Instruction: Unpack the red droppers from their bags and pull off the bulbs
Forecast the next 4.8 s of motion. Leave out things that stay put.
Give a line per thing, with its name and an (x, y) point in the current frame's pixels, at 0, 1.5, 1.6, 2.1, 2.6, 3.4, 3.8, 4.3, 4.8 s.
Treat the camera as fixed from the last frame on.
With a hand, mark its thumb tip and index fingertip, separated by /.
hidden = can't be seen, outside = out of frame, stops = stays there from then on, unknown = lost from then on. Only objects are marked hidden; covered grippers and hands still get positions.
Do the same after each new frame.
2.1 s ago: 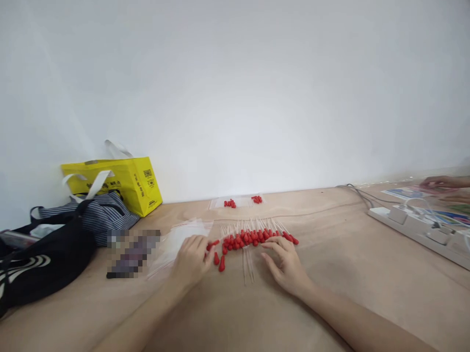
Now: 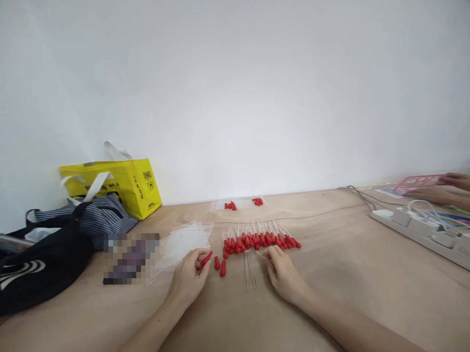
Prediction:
clear glass dropper tube: (261, 255) (257, 272) (257, 272) hidden hidden hidden hidden hidden hidden
red rubber bulb: (225, 254) (225, 261) (237, 267) (244, 271) (246, 278) (212, 256) (207, 262) hidden hidden
clear glass dropper tube: (223, 238) (245, 246) (254, 261) (257, 270) (256, 277) (260, 252) (260, 258) (259, 270) hidden
left hand: (208, 260)/(210, 255) (222, 267)/(223, 259) (230, 271)/(232, 264) (242, 275)/(248, 270) (241, 278)/(243, 285) (211, 260)/(219, 254) (212, 261)/(211, 259) (208, 252)/(212, 252) (241, 238)/(240, 235)
right hand: (272, 261)/(261, 260) (266, 262)/(259, 246) (264, 268)/(255, 248) (258, 271)/(246, 266) (259, 277)/(253, 280) (275, 263)/(260, 253) (270, 263)/(264, 268) (265, 259)/(257, 259) (270, 257)/(264, 258)

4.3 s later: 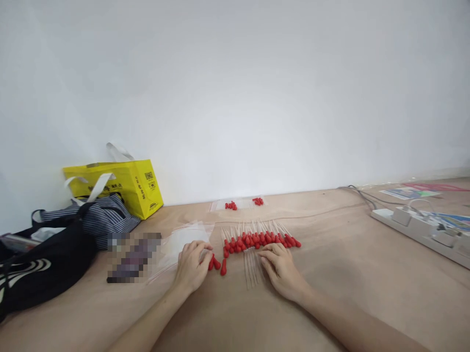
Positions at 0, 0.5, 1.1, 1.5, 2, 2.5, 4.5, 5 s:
red rubber bulb: (226, 254) (226, 254) (226, 254) (246, 271) (248, 279) (248, 282) hidden hidden
clear glass dropper tube: (224, 238) (232, 240) (241, 242) (258, 271) (258, 280) (257, 282) (260, 270) (260, 270)
left hand: (209, 251)/(213, 251) (241, 237)/(240, 235) (221, 254)/(222, 248) (241, 273)/(247, 264) (245, 278)/(249, 284) (242, 280)/(247, 289) (231, 241)/(227, 242) (218, 239)/(220, 236)
right hand: (265, 258)/(257, 258) (270, 256)/(265, 257) (269, 257)/(262, 247) (259, 269)/(249, 266) (259, 277)/(257, 280) (260, 280)/(259, 286) (266, 261)/(263, 262) (267, 261)/(262, 258)

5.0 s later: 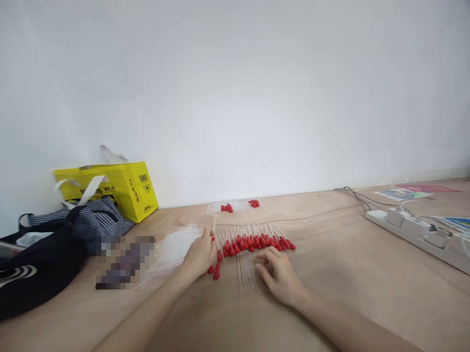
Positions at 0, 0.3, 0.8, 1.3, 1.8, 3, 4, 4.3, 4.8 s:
red rubber bulb: (213, 241) (228, 273) (239, 278) (237, 282) (237, 283) (226, 279) hidden hidden hidden
clear glass dropper tube: (214, 224) (246, 266) (248, 279) (248, 282) (247, 283) (253, 270) (255, 276) (255, 276) hidden
red rubber bulb: hidden hidden hidden hidden hidden hidden hidden (219, 242) (238, 275)
clear glass dropper tube: hidden hidden hidden hidden hidden hidden hidden (225, 227) (250, 274)
left hand: (213, 243)/(215, 239) (221, 273)/(226, 276) (237, 279)/(241, 278) (234, 279)/(233, 289) (229, 279)/(232, 291) (222, 279)/(224, 284) (230, 241)/(226, 254) (220, 245)/(220, 258) (234, 275)/(237, 279)
right hand: (261, 265)/(257, 262) (257, 268)/(253, 246) (250, 278)/(242, 277) (252, 281)/(249, 286) (255, 283)/(254, 290) (253, 274)/(253, 273) (258, 266)/(256, 264) (260, 262)/(257, 255) (253, 274)/(243, 269)

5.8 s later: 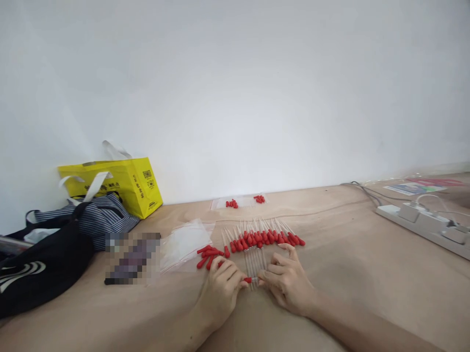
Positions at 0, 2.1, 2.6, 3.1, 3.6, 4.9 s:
clear glass dropper tube: (258, 281) (266, 269) hidden hidden hidden hidden
red rubber bulb: hidden hidden (246, 271) (246, 276) (247, 281) hidden
left hand: (245, 276)/(245, 286) (229, 235)/(225, 242) (245, 270)/(248, 275) (249, 276)/(247, 280) (245, 278)/(242, 292) (242, 248)/(240, 247)
right hand: (263, 277)/(263, 285) (273, 253)/(270, 258) (266, 268)/(262, 247) (261, 276)/(256, 279) (263, 280)/(265, 289) (268, 260)/(265, 258)

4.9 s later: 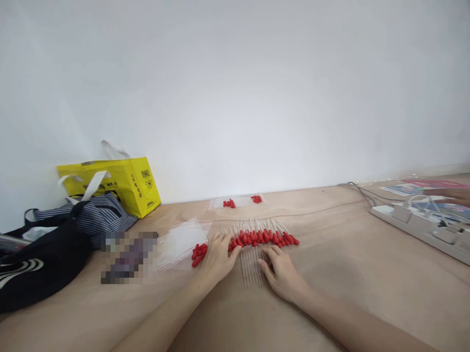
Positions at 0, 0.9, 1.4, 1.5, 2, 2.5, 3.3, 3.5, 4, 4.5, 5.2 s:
red rubber bulb: hidden (249, 268) (243, 273) (243, 277) (219, 262) (210, 257) hidden hidden hidden hidden hidden
clear glass dropper tube: hidden (261, 265) (255, 273) (254, 277) (264, 252) (272, 250) (268, 267) (268, 267) hidden hidden hidden
red rubber bulb: hidden hidden hidden hidden hidden hidden hidden (217, 233) (245, 269) (244, 278) (214, 254)
clear glass dropper tube: hidden hidden hidden hidden hidden hidden hidden (226, 225) (258, 268) (255, 278) (273, 247)
left hand: (238, 247)/(235, 246) (242, 271)/(246, 272) (242, 272)/(241, 279) (240, 274)/(240, 282) (216, 263)/(223, 258) (215, 256)/(213, 253) (237, 241)/(237, 242) (218, 239)/(220, 236) (237, 272)/(242, 270) (244, 277)/(243, 282) (211, 261)/(219, 254)
right hand: (262, 259)/(260, 257) (257, 267)/(248, 261) (257, 270)/(256, 275) (257, 272)/(257, 278) (274, 255)/(269, 260) (281, 258)/(272, 257) (275, 251)/(271, 254) (274, 252)/(269, 252) (260, 268)/(253, 265) (259, 274)/(255, 279) (282, 254)/(272, 252)

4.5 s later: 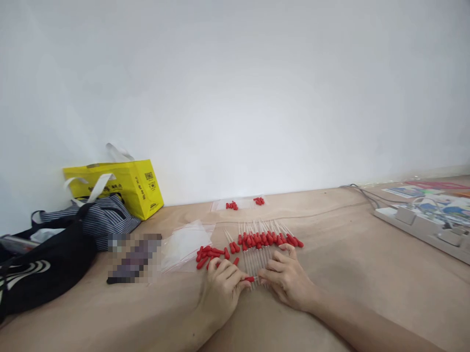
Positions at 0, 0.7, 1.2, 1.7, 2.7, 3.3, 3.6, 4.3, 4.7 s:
red rubber bulb: (249, 280) (218, 255) (219, 257) hidden hidden hidden hidden hidden hidden
clear glass dropper tube: (260, 280) (277, 249) (274, 262) (275, 267) hidden hidden hidden hidden hidden
red rubber bulb: hidden hidden hidden hidden (250, 276) (248, 281) (243, 278) (222, 255) (220, 256)
clear glass dropper tube: hidden hidden hidden hidden (259, 277) (258, 281) (258, 278) (275, 253) (272, 266)
left hand: (249, 278)/(248, 283) (216, 262)/(223, 255) (227, 258)/(223, 260) (232, 235)/(227, 237) (251, 276)/(252, 279) (245, 279)/(243, 287) (238, 275)/(239, 284) (225, 257)/(223, 258) (227, 253)/(226, 254)
right hand: (264, 276)/(260, 280) (286, 255)/(276, 254) (276, 256)/(274, 265) (279, 249)/(278, 262) (261, 276)/(256, 278) (263, 279)/(262, 285) (267, 275)/(266, 281) (280, 253)/(276, 259) (277, 259)/(269, 261)

